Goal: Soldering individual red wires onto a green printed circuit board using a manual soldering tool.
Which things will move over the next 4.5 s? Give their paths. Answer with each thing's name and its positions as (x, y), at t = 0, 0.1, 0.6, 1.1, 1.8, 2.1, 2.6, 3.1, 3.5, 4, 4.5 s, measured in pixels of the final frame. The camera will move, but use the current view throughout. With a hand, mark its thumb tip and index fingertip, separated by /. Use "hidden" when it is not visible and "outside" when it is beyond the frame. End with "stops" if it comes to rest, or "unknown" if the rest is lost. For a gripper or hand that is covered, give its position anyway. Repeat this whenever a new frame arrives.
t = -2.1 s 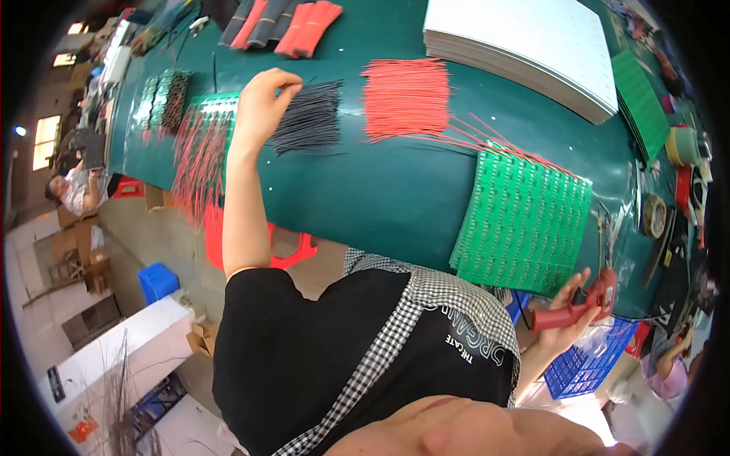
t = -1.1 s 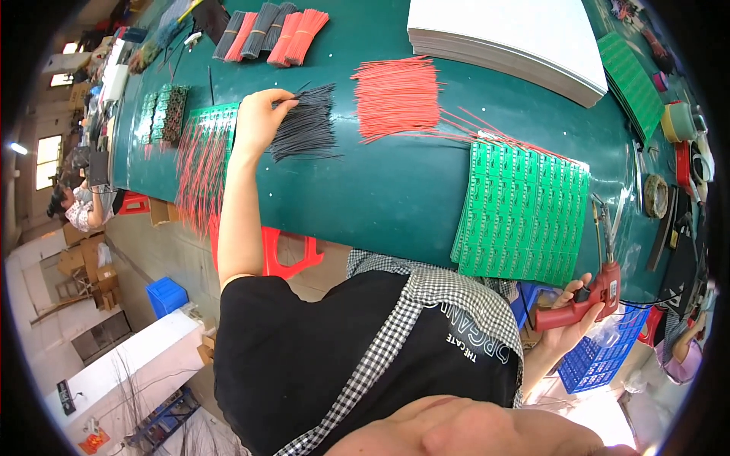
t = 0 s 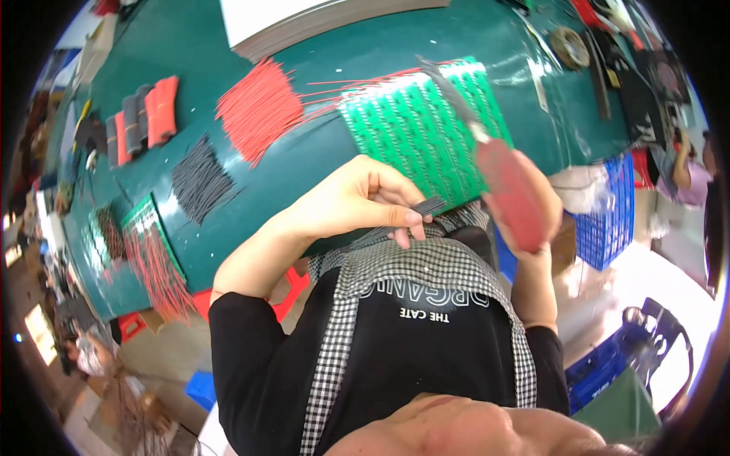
red soldering gun: (500, 168) (447, 178) (495, 159) (541, 174) (537, 194) (533, 198) (482, 148) (479, 147) (465, 148) (450, 163) (510, 173)
small bunch of black wires: (394, 225) (394, 228) (356, 163) (286, 177) (328, 210) (327, 186) (417, 232) (421, 228) (411, 228) (401, 231) (375, 196)
left hand: (416, 214)/(424, 214) (426, 217)/(432, 221) (378, 144)/(386, 149) (302, 173)/(305, 165) (353, 204)/(356, 198) (344, 183)/(349, 175) (462, 210)/(459, 211) (464, 201)/(464, 216) (449, 204)/(452, 209) (443, 211)/(445, 213) (408, 175)/(409, 177)
right hand: (489, 190)/(506, 149) (466, 205)/(465, 165) (478, 195)/(499, 154) (506, 210)/(520, 182) (507, 227)/(520, 200) (506, 230)/(516, 205) (455, 202)/(465, 159) (463, 197)/(467, 160) (452, 196)/(456, 161) (443, 204)/(467, 143) (495, 200)/(508, 166)

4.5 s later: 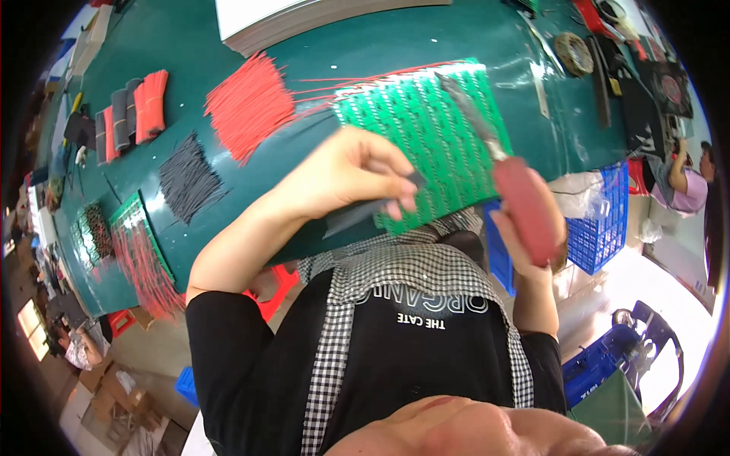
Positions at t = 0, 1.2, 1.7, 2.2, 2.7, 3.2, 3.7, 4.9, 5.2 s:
red soldering gun: (514, 184) (484, 182) (481, 186) (482, 197) (490, 200) (492, 202) (493, 186) (493, 181) (490, 188)
small bunch of black wires: (372, 206) (299, 134) (301, 138) (301, 137) (302, 138) (302, 139) (303, 138) (312, 128) (312, 126)
left hand: (407, 185)/(408, 187) (326, 146)/(333, 128) (329, 152)/(334, 135) (329, 153)/(335, 135) (327, 157)/(342, 133) (332, 151)/(336, 136) (328, 155)/(343, 133) (340, 148)/(354, 126) (342, 148)/(358, 126)
right hand: (497, 211)/(512, 175) (456, 234)/(471, 178) (459, 237)/(471, 182) (458, 246)/(470, 199) (461, 252)/(473, 201) (458, 250)/(475, 201) (476, 241)/(480, 180) (472, 236)/(486, 179) (467, 240)/(485, 183)

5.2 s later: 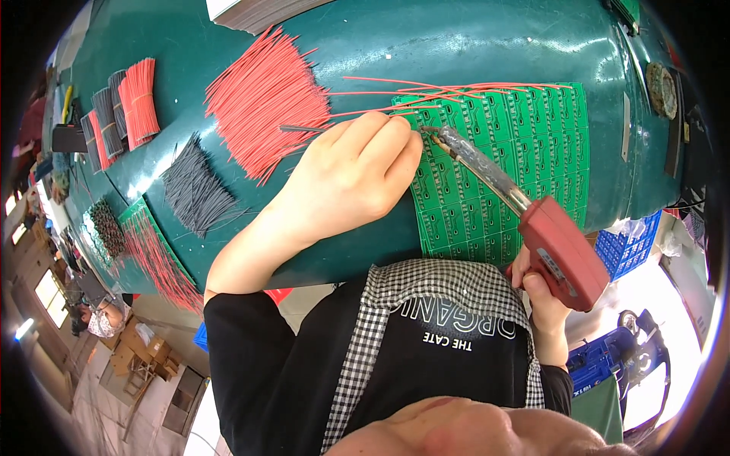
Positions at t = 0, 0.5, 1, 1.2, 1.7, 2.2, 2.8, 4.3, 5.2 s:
red soldering gun: (546, 226) (546, 227) (557, 228) (558, 229) (549, 227) (564, 226) (560, 226) (568, 225) (568, 226)
small bunch of black wires: (348, 130) (348, 130) (347, 128) (347, 129) (349, 132) (348, 131) (371, 118) (392, 121) (390, 119)
right hand: (513, 284)/(540, 211) (513, 284)/(541, 211) (518, 289)/(548, 212) (520, 291)/(550, 215) (516, 288)/(541, 211) (542, 279)/(545, 216) (535, 278)/(544, 219) (546, 274)/(550, 218) (544, 276)/(552, 218)

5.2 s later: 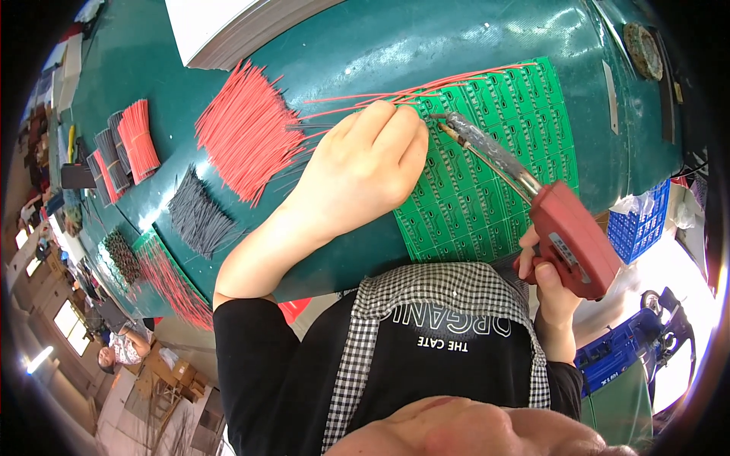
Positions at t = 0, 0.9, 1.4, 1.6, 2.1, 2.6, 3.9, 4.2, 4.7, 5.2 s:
red soldering gun: (559, 212) (618, 196) (595, 160) (604, 179) (564, 197) (556, 203) (574, 200) (570, 203) stops
left hand: (395, 148)/(413, 126) (405, 153)/(414, 133) (401, 163)/(409, 144) (406, 173)/(414, 154) (404, 147)/(422, 119) (411, 142)/(428, 118) (418, 138)/(436, 112) (431, 137)/(448, 112) stops
right hand: (536, 269)/(544, 206) (621, 227)/(602, 177) (599, 190)/(578, 150) (607, 209)/(583, 169) (536, 248)/(555, 184) (533, 254)/(549, 189) (553, 247)/(559, 192) (550, 251)/(557, 193) (542, 254)/(553, 194) (541, 253)/(557, 192)

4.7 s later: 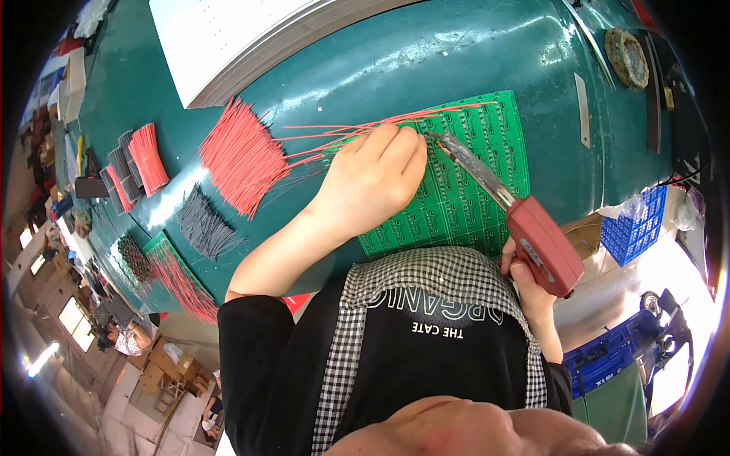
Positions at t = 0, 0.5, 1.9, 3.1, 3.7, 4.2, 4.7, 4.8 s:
red soldering gun: (529, 222) (534, 223) (540, 223) (548, 224) (560, 224) (561, 224) (556, 222) (554, 222)
small bunch of black wires: hidden hidden hidden (382, 147) (383, 147) (394, 143) stops
left hand: (400, 161)/(414, 141) (399, 161)/(412, 141) (414, 158)/(431, 137) (434, 147)/(442, 134) (430, 148)/(448, 130) (448, 145)/(467, 126) stops
right hand: (503, 267)/(522, 209) (501, 266)/(523, 209) (509, 265)/(534, 208) (521, 265)/(540, 210) (535, 263)/(549, 207) (535, 264)/(555, 208) (531, 261)/(548, 208) (528, 261)/(547, 209)

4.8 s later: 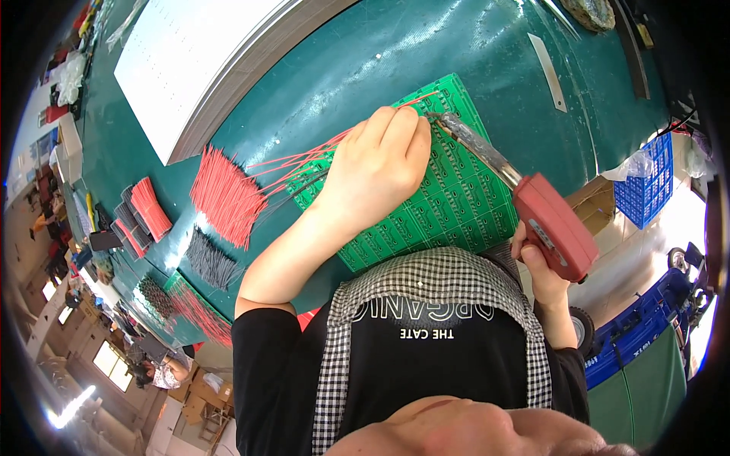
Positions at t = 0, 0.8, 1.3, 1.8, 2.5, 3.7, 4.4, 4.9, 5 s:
red soldering gun: (540, 203) (563, 199) (552, 201) (557, 200) (585, 245) (568, 244) (569, 235) (556, 247) (514, 248)
small bunch of red wires: hidden hidden hidden hidden hidden (215, 158) (182, 199) (344, 275) (379, 308)
left hand: (408, 147)/(421, 122) (428, 135)/(434, 118) (426, 136)/(433, 118) (426, 135)/(432, 119) (315, 172)/(323, 151) (221, 167)/(219, 155) (183, 200)/(187, 188) (340, 273)/(352, 258) (381, 310)/(401, 297)
right hand: (515, 250)/(532, 190) (537, 248)/(548, 193) (537, 243)/(540, 195) (533, 248)/(545, 191) (557, 279)/(571, 236) (541, 280)/(553, 240) (543, 266)/(554, 234) (506, 269)/(542, 233) (486, 263)/(510, 241)

